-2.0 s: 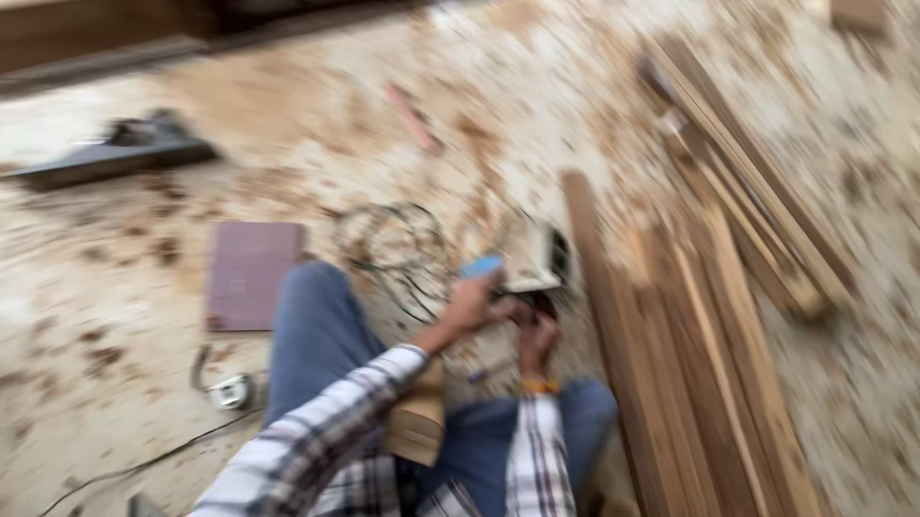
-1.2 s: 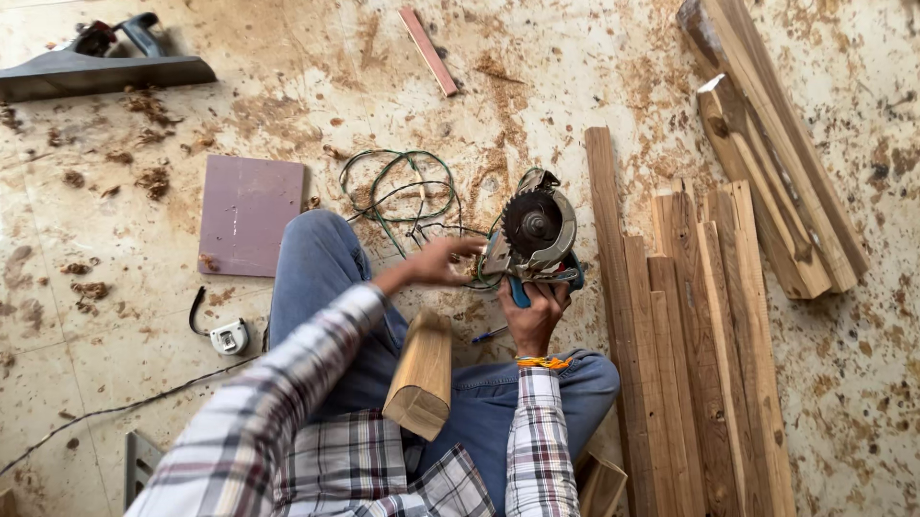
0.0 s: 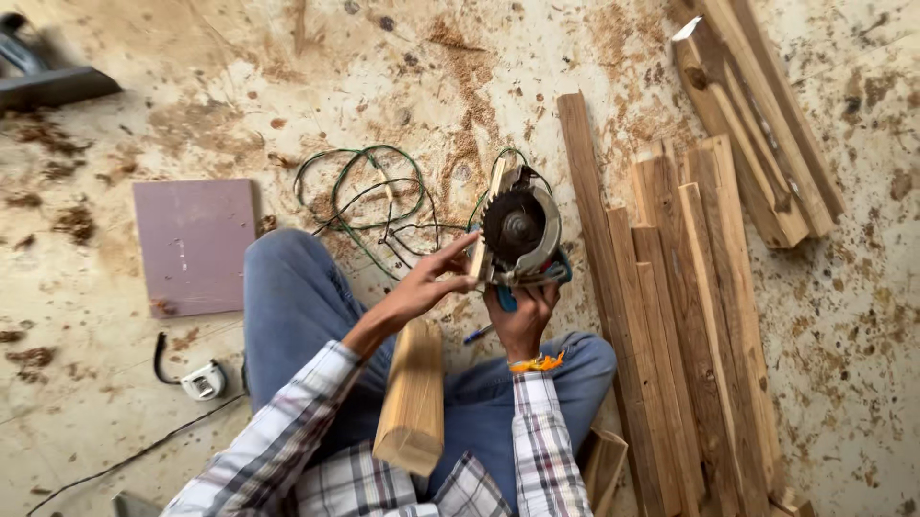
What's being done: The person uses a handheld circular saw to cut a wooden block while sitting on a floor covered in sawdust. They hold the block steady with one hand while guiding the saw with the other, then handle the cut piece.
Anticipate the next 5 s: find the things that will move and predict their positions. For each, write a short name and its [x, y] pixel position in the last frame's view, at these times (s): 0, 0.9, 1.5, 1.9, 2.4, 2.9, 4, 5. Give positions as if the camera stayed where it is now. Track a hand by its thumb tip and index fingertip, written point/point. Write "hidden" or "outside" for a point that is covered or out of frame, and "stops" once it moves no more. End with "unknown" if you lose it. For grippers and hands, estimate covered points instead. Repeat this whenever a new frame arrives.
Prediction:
thin pinkish wood strip: [486, 230] [500, 297] [500, 307] [501, 299] [510, 318] [502, 313] [500, 301] [511, 279]
left hand: [473, 284]/[476, 234] [468, 289]/[468, 228] [497, 302]/[467, 241] [495, 295]/[477, 250] [497, 297]/[468, 238] [487, 292]/[476, 237] [482, 288]/[477, 228] [490, 288]/[476, 230]
right hand: [488, 286]/[504, 275] [490, 305]/[503, 294] [492, 301]/[505, 285] [489, 296]/[506, 283] [495, 300]/[508, 287] [494, 300]/[507, 284] [490, 299]/[521, 286] [502, 297]/[547, 290]

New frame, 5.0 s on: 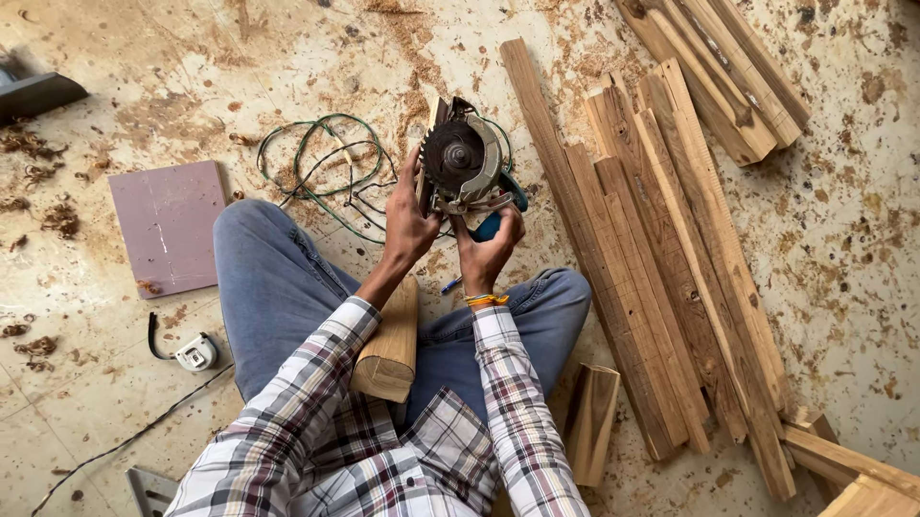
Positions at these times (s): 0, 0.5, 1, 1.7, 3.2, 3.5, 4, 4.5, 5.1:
blue handheld circular saw: [466, 167] [473, 168] [474, 174] [477, 176] [476, 181] [476, 182] [476, 179] [471, 181] [469, 180]
left hand: [440, 206]/[414, 143] [435, 211]/[415, 142] [429, 207]/[400, 144] [413, 214]/[422, 156] [423, 208]/[422, 156] [419, 212]/[409, 146] [419, 208]/[416, 148] [404, 214]/[407, 150] [410, 213]/[410, 146]
right hand: [452, 214]/[498, 205] [485, 209]/[506, 200] [498, 206]/[505, 194] [504, 214]/[512, 205] [498, 225]/[505, 222] [499, 224]/[509, 220] [496, 229]/[514, 211] [496, 222]/[504, 209] [493, 229]/[503, 211]

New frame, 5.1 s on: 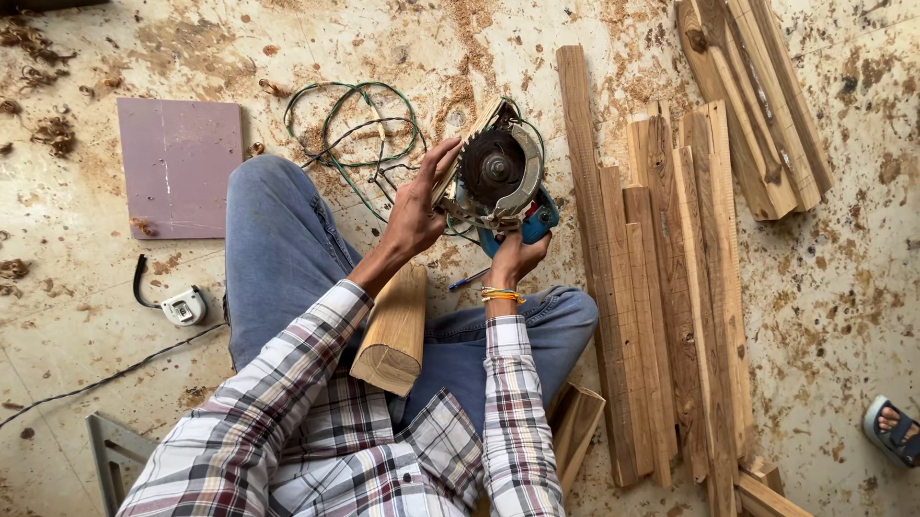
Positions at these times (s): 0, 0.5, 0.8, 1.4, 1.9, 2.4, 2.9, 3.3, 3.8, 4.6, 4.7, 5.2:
blue handheld circular saw: [500, 178] [502, 175] [502, 178] [504, 178] [499, 160] [507, 171] [498, 168] [499, 157] [508, 162] [523, 151] [522, 152] [531, 157]
thin pinkish wood strip: [461, 155] [463, 151] [463, 154] [461, 153] [464, 147] [467, 140] [451, 149] [452, 128] [111, 210] [9, 365] stops
left hand: [439, 208]/[455, 140] [438, 206]/[458, 146] [439, 204]/[457, 149] [433, 208]/[456, 143] [447, 186]/[454, 124] [454, 189]/[475, 122] [445, 188]/[454, 119] [434, 176]/[443, 112] [161, 256]/[128, 227] [480, 187]/[464, 132] [486, 185]/[470, 136] [399, 214]/[419, 157]
right hand: [517, 233]/[530, 217] [519, 226]/[529, 213] [523, 227]/[532, 210] [522, 224]/[531, 211] [492, 210]/[533, 189] [495, 207]/[535, 191] [465, 238]/[486, 228] [466, 213]/[480, 206] [486, 204]/[508, 192] [531, 202]/[543, 191] [531, 198]/[541, 186] [558, 197]/[554, 202]

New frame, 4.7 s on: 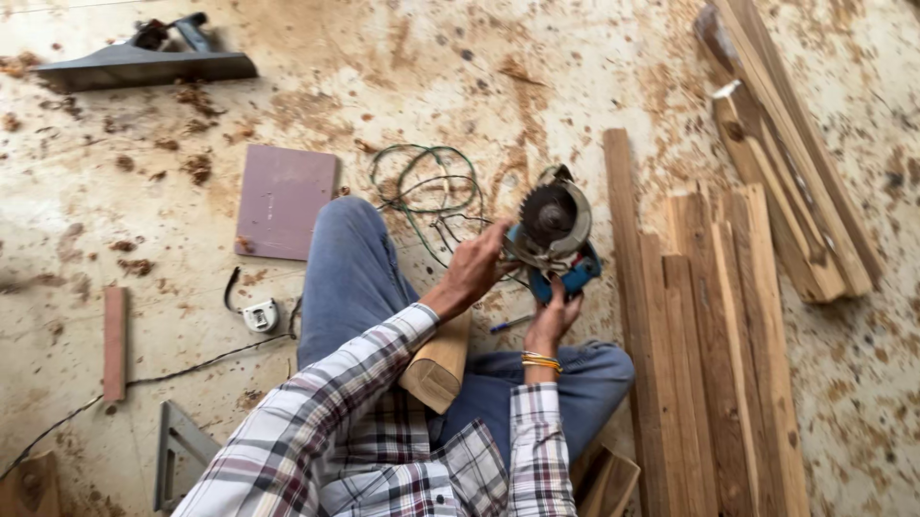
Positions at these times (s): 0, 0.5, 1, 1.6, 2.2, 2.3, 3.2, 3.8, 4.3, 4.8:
blue handheld circular saw: [552, 233] [562, 243] [568, 259] [578, 274] [565, 267] [565, 267] [565, 267] [565, 267] [585, 291] [589, 289]
wooden block with marked lines: [438, 362] [438, 362] [438, 362] [438, 362] [508, 373] [548, 383] [601, 377] [436, 225] [428, 228] [430, 218]
tangled green power cord: [425, 190] [425, 190] [407, 235] [420, 249] [446, 258] [445, 254] [466, 300] [515, 246] stops
left hand: [519, 260]/[508, 218] [440, 282]/[463, 233] [422, 271]/[424, 266] [414, 278]/[424, 247] [433, 266]/[443, 250] [437, 265]/[446, 249] [477, 331]/[480, 328] [437, 262]/[436, 251] [401, 232]/[437, 239] [400, 226]/[440, 233]
right hand: [559, 277]/[570, 269] [586, 284]/[583, 288] [576, 297]/[573, 300] [588, 318]/[576, 306] [519, 399]/[560, 369] [570, 416]/[612, 391] [634, 352]/[629, 332] [455, 305]/[460, 285] [629, 364]/[589, 346] [618, 341]/[606, 335]

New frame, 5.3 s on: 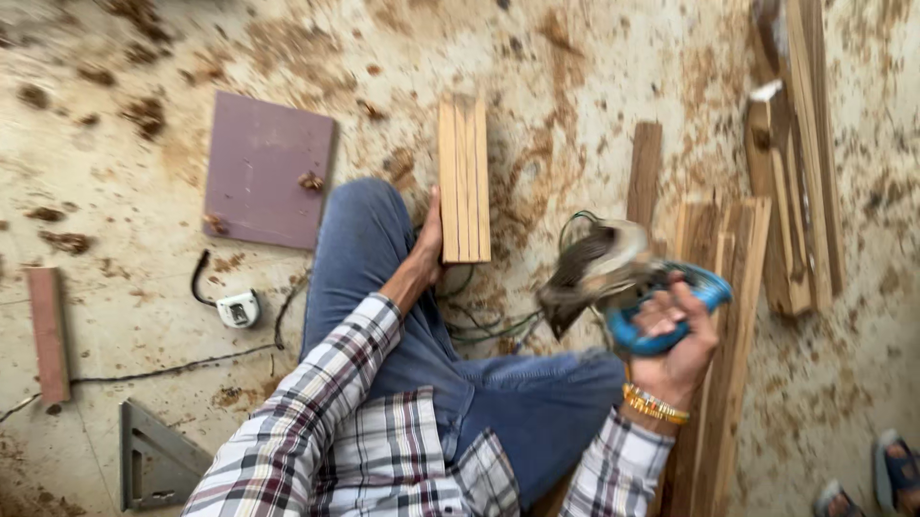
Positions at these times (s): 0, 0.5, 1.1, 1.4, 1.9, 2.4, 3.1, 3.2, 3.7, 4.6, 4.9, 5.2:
blue handheld circular saw: [621, 284] [483, 280] [485, 272] [480, 267] [476, 262] [476, 261] [475, 255] [475, 255] [475, 250] [474, 240] [474, 238] [472, 233]
wooden block with marked lines: [463, 180] [483, 174] [487, 173] [486, 174] [491, 174] stops
left hand: [435, 189]/[469, 198] [440, 189]/[476, 200] [443, 192]/[475, 206] [443, 191]/[474, 204] [447, 195]/[471, 211] [447, 196]/[471, 212] [448, 196]/[472, 212] [448, 196]/[471, 212] [450, 198]/[474, 215] stops
right hand: [686, 293]/[680, 281] [546, 284]/[528, 280] [552, 275]/[525, 290] [550, 273]/[519, 279] [550, 269]/[522, 277] [547, 268]/[520, 275] [542, 262]/[520, 270] [541, 261]/[520, 269] [541, 257]/[522, 265] [541, 246]/[522, 255] [542, 243]/[527, 260] [540, 237]/[522, 245]

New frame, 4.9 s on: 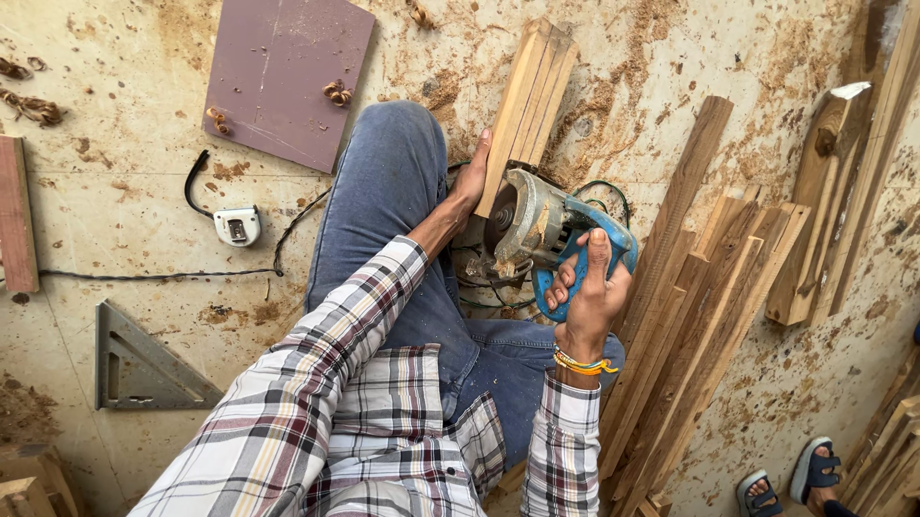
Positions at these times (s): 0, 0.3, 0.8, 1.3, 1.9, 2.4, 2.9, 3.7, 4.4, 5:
blue handheld circular saw: [552, 231] [554, 226] [556, 222] [555, 211] [558, 200] [561, 183] [563, 169] [571, 155] [579, 131] [576, 107]
wooden block with marked lines: [528, 112] [528, 112] [527, 115] [526, 115] [526, 115] [525, 117] [522, 120] [522, 127] [517, 133] [516, 135]
right hand: [603, 233]/[577, 244] [604, 227]/[574, 226] [608, 220]/[583, 233] [614, 209]/[590, 224] [618, 196]/[593, 212] [626, 177]/[601, 194] [631, 161]/[607, 180] [640, 139]/[616, 159] [652, 107]/[628, 131] [657, 80]/[633, 109]

